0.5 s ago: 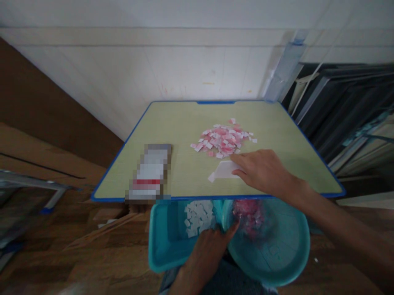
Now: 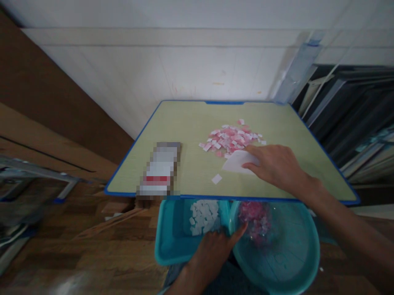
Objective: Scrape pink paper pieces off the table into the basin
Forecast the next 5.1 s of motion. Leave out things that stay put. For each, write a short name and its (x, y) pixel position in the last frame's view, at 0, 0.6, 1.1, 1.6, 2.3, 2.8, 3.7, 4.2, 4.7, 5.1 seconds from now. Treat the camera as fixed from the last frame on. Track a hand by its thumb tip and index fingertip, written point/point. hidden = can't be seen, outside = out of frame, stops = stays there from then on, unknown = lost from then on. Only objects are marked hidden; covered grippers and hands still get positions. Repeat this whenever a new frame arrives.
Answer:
white plastic scraper: (241, 162) (222, 176) (215, 186) (213, 189) (251, 155) (243, 159) (226, 179) (239, 163) (212, 189) (212, 192)
white paper piece: (217, 179) (211, 191) (207, 202) (207, 203) hidden hidden hidden hidden hidden hidden
white paper piece: hidden hidden hidden hidden (228, 156) (227, 167) (212, 188) (217, 179) (202, 193) (199, 200)
left hand: (226, 252)/(245, 225) (234, 256)/(239, 238) (233, 250)/(235, 237) (226, 249)/(231, 234) (243, 272)/(231, 239) (245, 267)/(232, 236) (236, 266)/(238, 219) (235, 263)/(236, 222) (235, 262)/(236, 223) (236, 264)/(236, 225)
right hand: (246, 162)/(248, 154) (230, 176)/(230, 170) (223, 186)/(224, 181) (224, 185)/(228, 186) (257, 155)/(262, 154) (251, 159)/(257, 161) (236, 178)/(242, 180) (249, 164)/(252, 167) (230, 183)/(224, 185) (227, 184)/(224, 186)

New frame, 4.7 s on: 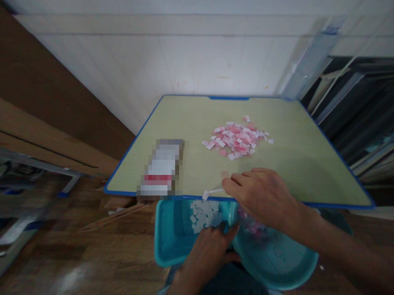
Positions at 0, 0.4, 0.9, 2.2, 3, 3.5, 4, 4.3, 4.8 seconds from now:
white plastic scraper: (217, 191) (217, 194) (240, 174) (231, 152) (237, 154) (242, 153) (249, 165) (246, 151) (245, 156)
left hand: (239, 265)/(240, 224) (240, 266)/(240, 226) (240, 265)/(240, 229) (240, 264)/(239, 231) (239, 275)/(242, 230) (243, 275)/(239, 233) (242, 278)/(238, 234) stops
right hand: (236, 185)/(230, 186) (233, 186)/(230, 187) (249, 170)/(252, 171) (246, 150)/(243, 149) (249, 152)/(252, 152) (250, 153)/(255, 153) (257, 164)/(259, 163) (255, 155)/(259, 151) (255, 157)/(258, 156)

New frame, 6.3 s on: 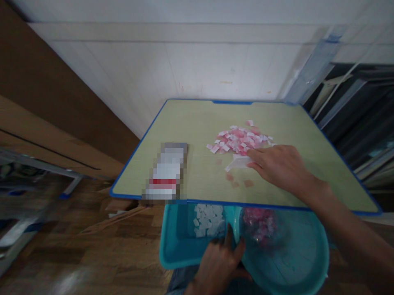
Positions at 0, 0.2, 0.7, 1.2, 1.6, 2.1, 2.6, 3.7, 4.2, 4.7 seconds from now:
white plastic scraper: (241, 162) (237, 159) (220, 183) (217, 190) (236, 157) (228, 164) (230, 155) (206, 186) (254, 193) (286, 192)
white paper piece: (228, 168) (225, 165) (211, 186) (207, 200) hidden hidden hidden hidden hidden hidden
small bunch of pink paper pieces: (238, 181) (238, 181) (238, 181) (238, 181) (238, 181) (238, 181) (238, 181) hidden hidden (278, 202)
left hand: (247, 286)/(242, 240) (248, 286)/(242, 240) (248, 286)/(243, 239) (251, 286)/(244, 239) (249, 286)/(243, 240) (248, 287)/(243, 240) (245, 282)/(242, 238) (244, 283)/(242, 241) (243, 283)/(241, 240) (239, 279)/(239, 239)
right hand: (252, 161)/(253, 159) (250, 159)/(248, 158) (234, 174)/(233, 178) (231, 182)/(232, 187) (241, 161)/(245, 157) (240, 164)/(241, 164) (240, 156)/(240, 154) (218, 180)/(218, 184) (263, 191)/(266, 195) (300, 183)/(293, 188)

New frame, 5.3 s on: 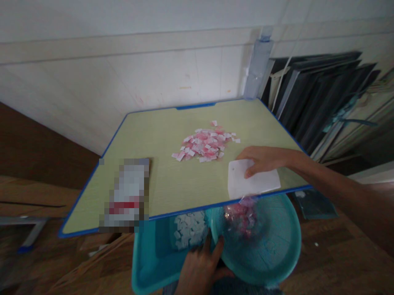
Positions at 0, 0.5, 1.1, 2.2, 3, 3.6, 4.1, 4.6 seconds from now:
white plastic scraper: (253, 179) (250, 185) (234, 148) (246, 165) (252, 159) (255, 162) (261, 158) (258, 171)
white paper piece: hidden hidden hidden (230, 168) (235, 162) (234, 172) (238, 164) (237, 165)
right hand: (246, 175)/(241, 171) (254, 181)/(250, 177) (245, 146)/(243, 146) (264, 157)/(253, 162) (269, 157)/(260, 161) (265, 157)/(262, 157) (268, 158)/(268, 160) (264, 170)/(264, 172)

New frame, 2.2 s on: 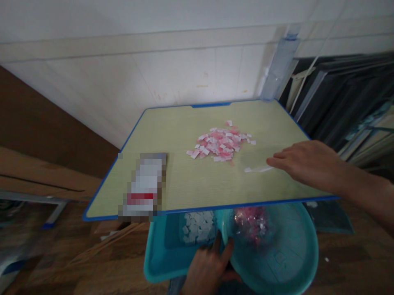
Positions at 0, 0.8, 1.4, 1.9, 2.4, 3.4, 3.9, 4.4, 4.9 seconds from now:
white plastic scraper: (262, 168) (269, 162) (271, 166) (278, 162) (275, 175) (279, 197) (288, 172) (281, 161) (206, 180)
white paper piece: (248, 170) (254, 163) (251, 174) (256, 166) stops
right hand: (283, 161)/(270, 165) (288, 162)/(278, 164) (283, 161)/(279, 161) (287, 163)/(286, 164) (283, 175)/(282, 177) (288, 197)/(291, 204) (294, 172)/(293, 173) (277, 158)/(276, 149) (217, 178)/(214, 174)

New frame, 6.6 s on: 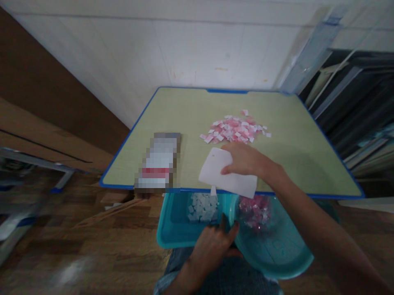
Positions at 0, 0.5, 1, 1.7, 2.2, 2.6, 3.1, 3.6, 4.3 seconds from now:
white plastic scraper: (227, 173) (221, 159) (276, 124) (298, 151) (299, 156) (301, 161) (289, 158) (301, 160) (287, 166)
white paper piece: hidden hidden (268, 135) (276, 156) (277, 164) (278, 171) (278, 171) (278, 171) (259, 173)
right hand: (223, 170)/(221, 159) (227, 159)/(220, 142) (287, 126)/(287, 127) (306, 153)/(306, 150) unknown

